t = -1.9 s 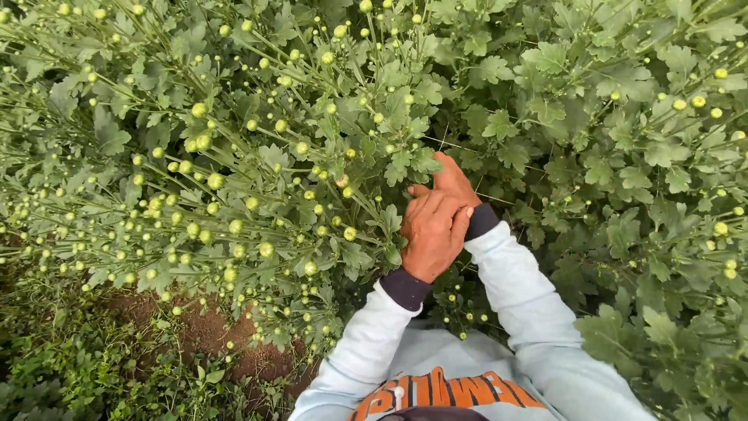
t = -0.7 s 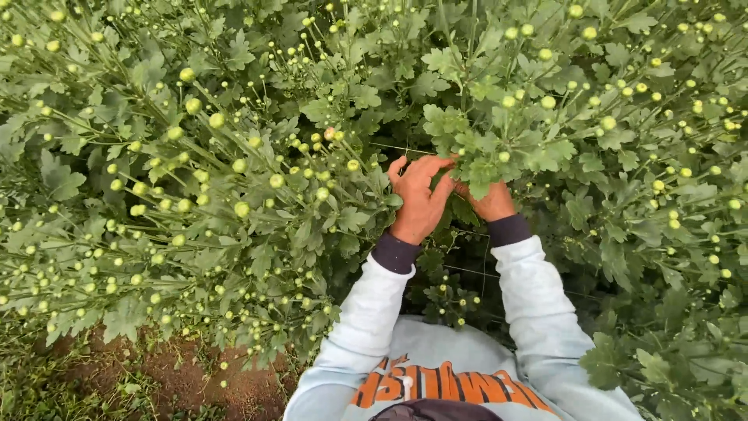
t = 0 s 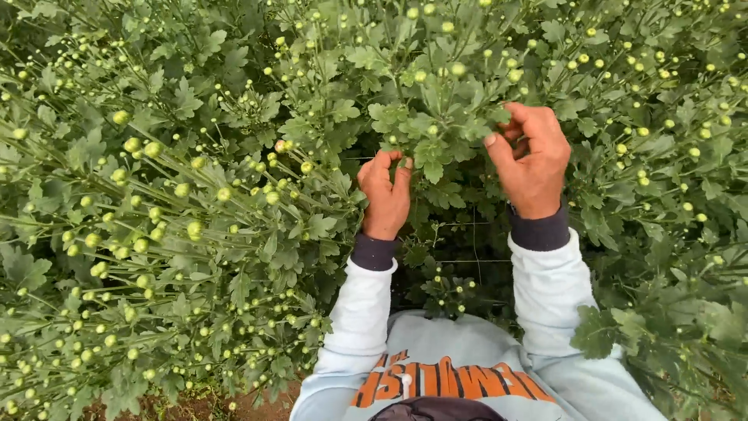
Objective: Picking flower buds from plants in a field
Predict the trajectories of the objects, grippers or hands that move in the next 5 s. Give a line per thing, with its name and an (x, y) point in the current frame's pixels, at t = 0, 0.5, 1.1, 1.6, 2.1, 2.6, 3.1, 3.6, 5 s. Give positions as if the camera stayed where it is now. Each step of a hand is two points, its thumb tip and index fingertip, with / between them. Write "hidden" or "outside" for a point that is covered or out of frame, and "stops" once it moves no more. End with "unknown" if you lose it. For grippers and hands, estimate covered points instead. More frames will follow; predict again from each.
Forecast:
leafy chrysanthemum stem with green buds: (438, 99) (435, 117) (444, 116) (440, 103) (412, 79) (487, 73) (440, 107) hidden hidden
chrysanthemum stem with a pinkish bud: (298, 171) (298, 171) (298, 171) (298, 171) (298, 171) (298, 171) (425, 220) (477, 182) hidden
left hand: (406, 164)/(404, 158) (422, 163)/(418, 157) (437, 170)/(432, 174) (425, 165)/(419, 163) (382, 166)/(356, 144) (418, 207)/(396, 181) (506, 279)/(512, 254) (536, 325)/(533, 303) outside/(333, 405)
right hand: (492, 130)/(508, 106) (465, 148)/(497, 160) (496, 142)/(498, 169) (502, 136)/(496, 139) (430, 201)/(428, 208) (437, 150)/(458, 117) (429, 232)/(401, 195) (475, 183)/(454, 186) outside

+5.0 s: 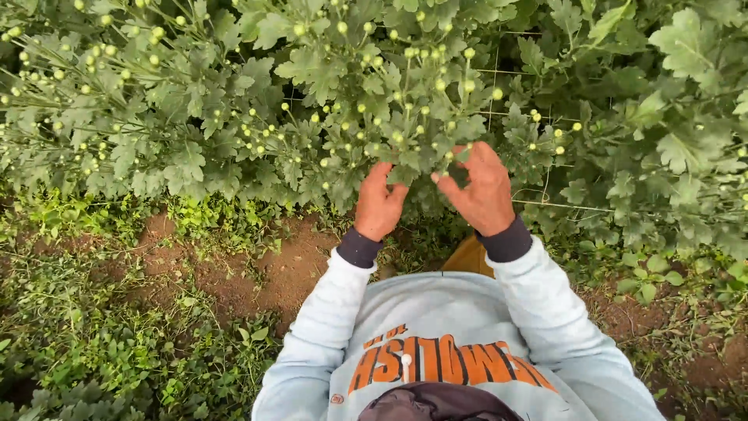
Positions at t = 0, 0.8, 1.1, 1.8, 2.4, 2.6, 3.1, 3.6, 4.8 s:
short chrysanthemum stem with small buds: (423, 123) (468, 104) (474, 108) (402, 111) (434, 121) (443, 125) (474, 149) (484, 161) (498, 169)
left hand: (402, 181)/(388, 159) (451, 139)/(444, 130) (447, 144)/(443, 138) (400, 157)/(398, 149) (418, 174)/(419, 162) (426, 178)/(424, 163) (442, 194)/(438, 183) (446, 194)/(437, 187) (421, 209)/(434, 205)
right hand: (441, 170)/(452, 154) (503, 156)/(496, 149) (467, 175)/(461, 159) (440, 210)/(445, 217) (451, 159)/(461, 164) (450, 167)/(459, 185) (501, 183)/(510, 176) (490, 210)/(511, 207) (574, 224)/(570, 220)

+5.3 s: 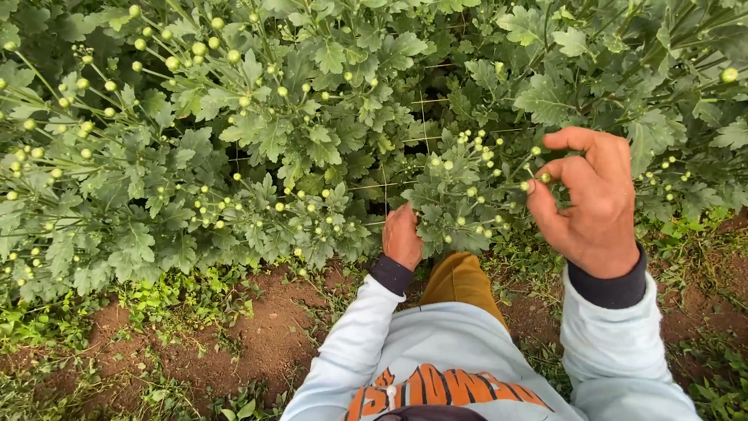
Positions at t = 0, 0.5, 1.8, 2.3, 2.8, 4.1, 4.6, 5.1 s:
short chrysanthemum stem with small buds: (464, 189) (459, 175) (461, 165) (464, 166) (464, 162) (458, 138) (457, 141) (454, 148)
small green bud with a short stalk: (543, 178) (673, 242) hidden hidden hidden hidden hidden hidden
left hand: (405, 236)/(414, 220) (408, 223)/(413, 191) (431, 212)/(418, 196) (432, 215)/(419, 194) (420, 209)/(417, 195) (411, 201)/(415, 197) (412, 203)/(418, 198) (417, 204)/(419, 196)
right hand: (538, 176)/(551, 181) (669, 260)/(627, 241) (479, 193)/(492, 194) (480, 191)/(482, 187) (492, 189)/(508, 197) (424, 200)/(423, 186) (410, 212)/(421, 199) (425, 217)/(429, 214)

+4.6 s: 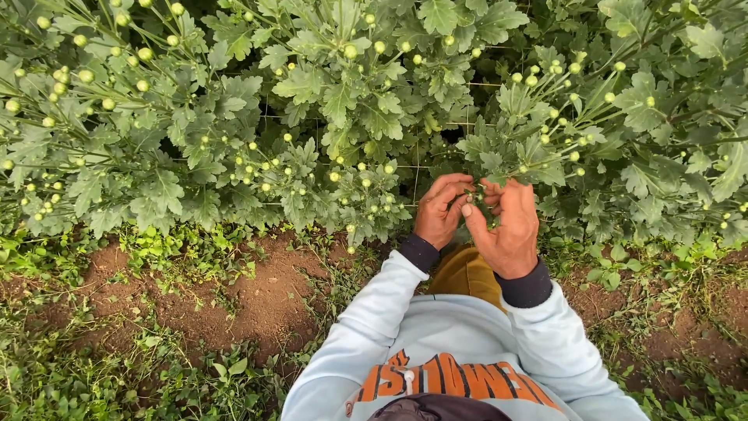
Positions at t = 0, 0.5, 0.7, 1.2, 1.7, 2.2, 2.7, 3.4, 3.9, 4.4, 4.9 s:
short chrysanthemum stem with small buds: (532, 134) (535, 144) (522, 170) (501, 222) (518, 202) (519, 228) (533, 231) (535, 235) (529, 237) (465, 205) (470, 219)
left hand: (466, 193)/(474, 189) (472, 194)/(476, 187) (476, 201)/(471, 177) (446, 222)/(457, 210) (452, 215)/(462, 205) (451, 218)/(454, 218) (457, 218)/(456, 222) (461, 209)/(460, 221) (456, 221)/(452, 225) (446, 224)/(454, 215) (402, 216)/(406, 206)
right hand: (469, 203)/(485, 191) (491, 212)/(493, 209) (475, 255)/(469, 236) (552, 229)/(550, 229) (481, 209)/(481, 204) (479, 188)/(470, 201) (486, 203)/(502, 217) (494, 217)/(511, 227) (563, 199)/(566, 203) (573, 193)/(565, 181) (454, 207)/(449, 197)

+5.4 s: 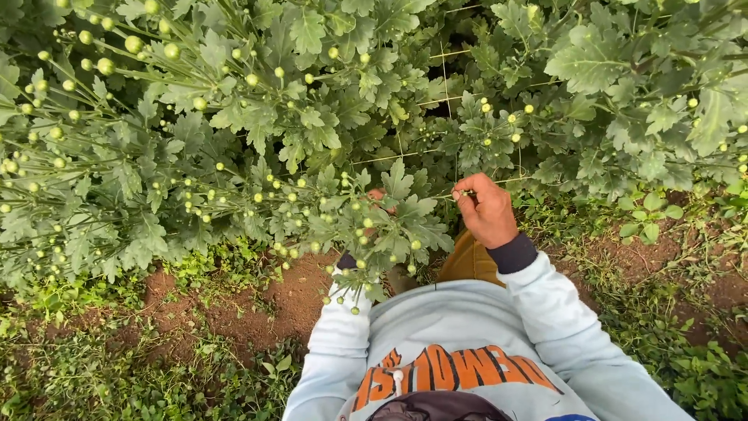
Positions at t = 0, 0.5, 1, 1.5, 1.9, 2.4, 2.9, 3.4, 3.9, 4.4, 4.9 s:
short chrysanthemum stem with small buds: (372, 225) (359, 204) outside stops
tall chrysanthemum stem with large buds: (245, 94) (245, 94) (245, 94) (245, 94) outside outside outside outside outside outside outside
left hand: (402, 203)/(406, 186) (393, 200)/(399, 175) (369, 192)/(367, 168) (335, 200)/(327, 177) (348, 162)/(338, 141) (344, 68)/(341, 54) (321, 55)/(279, 27) (350, 63)/(346, 82) (346, 84)/(341, 93) (326, 103)/(320, 110) (334, 73)/(328, 83)
right hand: (458, 194)/(458, 188) (534, 235)/(534, 236) (428, 259)/(420, 253) (417, 120)/(428, 103) (399, 81)/(405, 93) (379, 69)/(394, 83) (368, 80)/(388, 71) (383, 103)/(402, 109) (410, 46)/(391, 7) (408, 51)/(397, 34) (423, 50)/(421, 49)

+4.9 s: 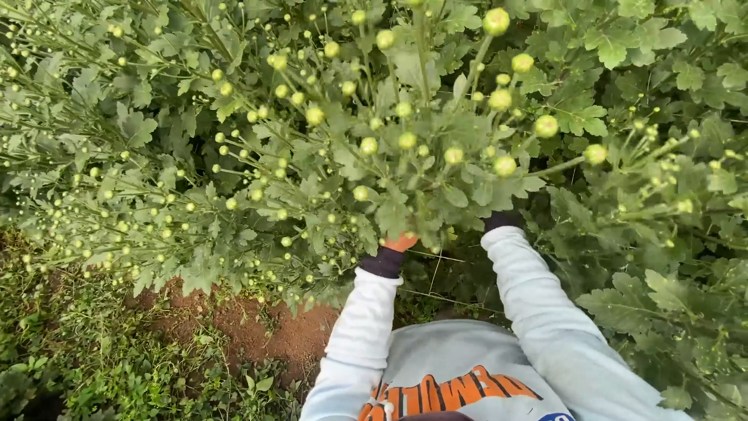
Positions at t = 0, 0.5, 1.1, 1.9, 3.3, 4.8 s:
tall chrysanthemum stem with large buds: (450, 146) (445, 104) (444, 138) (362, 189) (229, 272) (138, 285)
left hand: (401, 178)/(394, 179) (425, 177)/(429, 173) (410, 227)/(412, 210) (392, 237)/(390, 202) (399, 268)/(403, 255) (382, 250)/(376, 217)
right hand: (488, 183)/(487, 181) (420, 263)/(425, 232) (419, 227)/(417, 242) (430, 246)/(427, 251) (386, 290)/(387, 285) (378, 256)/(378, 245)

